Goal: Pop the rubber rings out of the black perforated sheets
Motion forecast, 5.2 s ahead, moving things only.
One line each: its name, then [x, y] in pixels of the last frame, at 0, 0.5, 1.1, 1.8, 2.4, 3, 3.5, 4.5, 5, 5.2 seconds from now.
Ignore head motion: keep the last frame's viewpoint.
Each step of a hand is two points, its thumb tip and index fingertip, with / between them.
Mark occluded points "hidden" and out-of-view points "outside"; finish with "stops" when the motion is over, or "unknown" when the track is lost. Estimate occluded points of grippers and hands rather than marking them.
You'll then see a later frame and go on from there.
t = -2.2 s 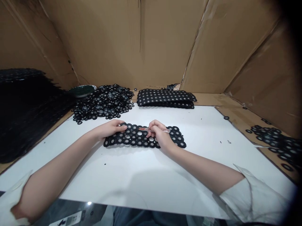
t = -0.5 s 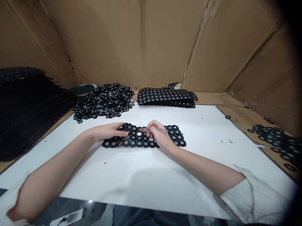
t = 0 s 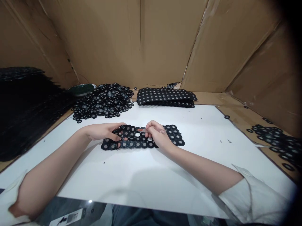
black perforated rubber sheet: [141, 138] [140, 138] [142, 137] [142, 137] [141, 139] [137, 140] [138, 141] [138, 141] [135, 135] [131, 132]
pink pen-shaped tool: [151, 131] [149, 132] [152, 128] [153, 129] [150, 132] [149, 136] [153, 135] [147, 138] [144, 135] [138, 128]
left hand: [121, 140]/[131, 131] [131, 131]/[127, 133] [130, 130]/[127, 130] [130, 132]/[128, 131] [131, 130]/[124, 134] [122, 136]/[125, 136] [130, 136]/[126, 137] [131, 135]/[130, 131] [129, 129]/[128, 128] [126, 125]/[126, 125]
right hand: [149, 129]/[148, 130] [145, 130]/[144, 130] [151, 127]/[152, 126] [153, 127]/[155, 127] [148, 130]/[146, 131] [142, 133]/[143, 134] [145, 135]/[144, 133] [141, 136]/[141, 135] [138, 131]/[141, 137] [133, 128]/[139, 133]

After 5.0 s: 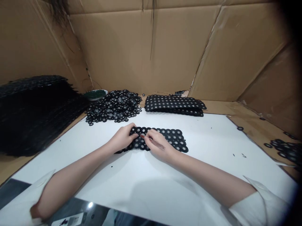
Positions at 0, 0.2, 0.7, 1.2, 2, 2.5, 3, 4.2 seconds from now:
black perforated rubber sheet: [143, 141] [139, 138] [142, 139] [142, 138] [141, 138] [140, 136] [141, 136] [140, 131]
pink pen-shaped tool: [152, 141] [147, 135] [153, 135] [153, 136] [152, 138] [150, 144] [153, 139] [150, 138]
left hand: [138, 134]/[137, 133] [135, 131]/[135, 131] [134, 140]/[133, 133] [132, 140]/[133, 131] [134, 140]/[132, 131] [138, 140]/[134, 134] [135, 132]/[133, 126] [134, 139]/[132, 133]
right hand: [146, 137]/[149, 144] [141, 134]/[147, 139] [146, 133]/[147, 139] unknown

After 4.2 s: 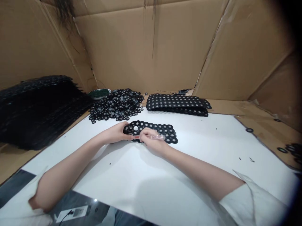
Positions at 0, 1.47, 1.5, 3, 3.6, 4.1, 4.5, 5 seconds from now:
black perforated rubber sheet: [140, 130] [141, 129] [141, 130] [139, 136] [139, 136] [137, 136] stops
pink pen-shaped tool: [149, 137] [154, 132] [154, 132] [154, 130] [149, 128] [148, 129] [154, 125] [151, 127]
left hand: [133, 138]/[132, 131] [136, 132]/[134, 132] [136, 133]/[134, 132] [134, 128]/[135, 128] stops
right hand: [142, 136]/[144, 141] [147, 131]/[147, 137] [147, 131]/[147, 137] [145, 128]/[146, 134] [143, 125]/[143, 132] [142, 126]/[144, 132] [146, 123]/[146, 129] [144, 125]/[141, 130]

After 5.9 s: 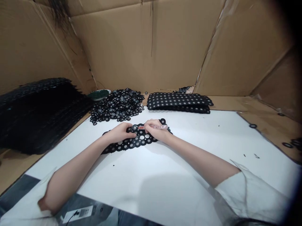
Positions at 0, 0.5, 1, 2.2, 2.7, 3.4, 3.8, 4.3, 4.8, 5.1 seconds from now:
black perforated rubber sheet: [137, 139] [135, 137] [136, 135] [134, 134] [133, 133] [133, 133] [135, 134] [135, 136] [134, 140] [132, 143]
pink pen-shaped tool: [153, 127] [153, 126] [155, 126] [152, 128] [151, 131] [152, 130] [149, 132] [157, 124] [157, 125] [151, 132]
left hand: [137, 134]/[134, 133] [137, 133]/[134, 134] [137, 137]/[134, 132] [132, 138]/[131, 136] [131, 137]/[132, 131] [132, 137]/[134, 129] [136, 139]/[135, 133] [134, 135]/[134, 129] [137, 129]/[135, 132] [138, 130]/[136, 134]
right hand: [147, 125]/[148, 133] [148, 127]/[150, 134] [147, 126]/[150, 133] [146, 129]/[149, 136] [144, 130]/[147, 138] [145, 130]/[146, 138] [143, 130]/[146, 137] [149, 123]/[145, 128] [148, 123]/[142, 128] [142, 129]/[142, 133]

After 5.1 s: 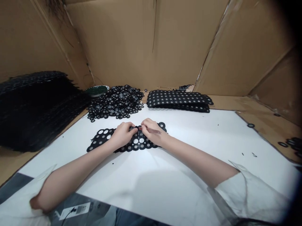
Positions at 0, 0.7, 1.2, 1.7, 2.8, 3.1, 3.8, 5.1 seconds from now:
black perforated rubber sheet: [132, 141] [133, 140] [133, 139] [133, 138] [131, 135] [131, 135] [127, 134] [126, 129]
pink pen-shaped tool: [151, 131] [156, 125] [156, 125] [153, 128] [153, 137] [150, 142] [157, 134] [155, 126]
left hand: [138, 128]/[135, 132] [138, 134]/[135, 134] [138, 133]/[136, 134] [140, 135]/[134, 132] [134, 139]/[134, 129] [136, 138]/[136, 128] [134, 137]/[134, 136] [135, 127]/[133, 126]
right hand: [142, 127]/[142, 131] [149, 125]/[152, 130] [148, 125]/[152, 131] [145, 124]/[149, 130] [144, 134]/[148, 141] [141, 136]/[145, 142] [149, 132]/[150, 139] [146, 121]/[148, 130]

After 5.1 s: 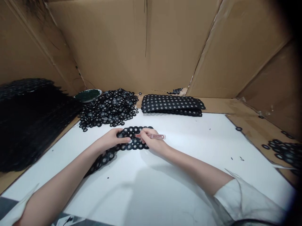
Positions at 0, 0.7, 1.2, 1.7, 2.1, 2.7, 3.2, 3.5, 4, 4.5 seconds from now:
black perforated rubber sheet: [121, 141] [116, 146] [120, 145] [119, 146] [118, 152] [119, 150] [117, 150] [117, 154] [119, 151] [118, 150]
pink pen-shaped tool: [151, 136] [147, 138] [143, 139] [147, 133] [144, 136] [148, 134] [150, 135] [148, 135] [154, 131] [154, 134]
left hand: [130, 138]/[128, 136] [131, 136]/[128, 138] [131, 131]/[128, 136] [130, 131]/[129, 132] [130, 133]/[130, 136] [134, 132]/[134, 132] [134, 130]/[133, 134] [134, 132]/[132, 136] [134, 129]/[132, 131] [136, 136]/[135, 128]
right hand: [142, 132]/[144, 141] [139, 133]/[140, 141] [136, 134]/[138, 140] [140, 129]/[139, 136] [137, 130]/[137, 137] [141, 128]/[137, 131] [143, 129]/[138, 131] [141, 131]/[139, 135] [146, 128]/[146, 134] [146, 130]/[147, 136]

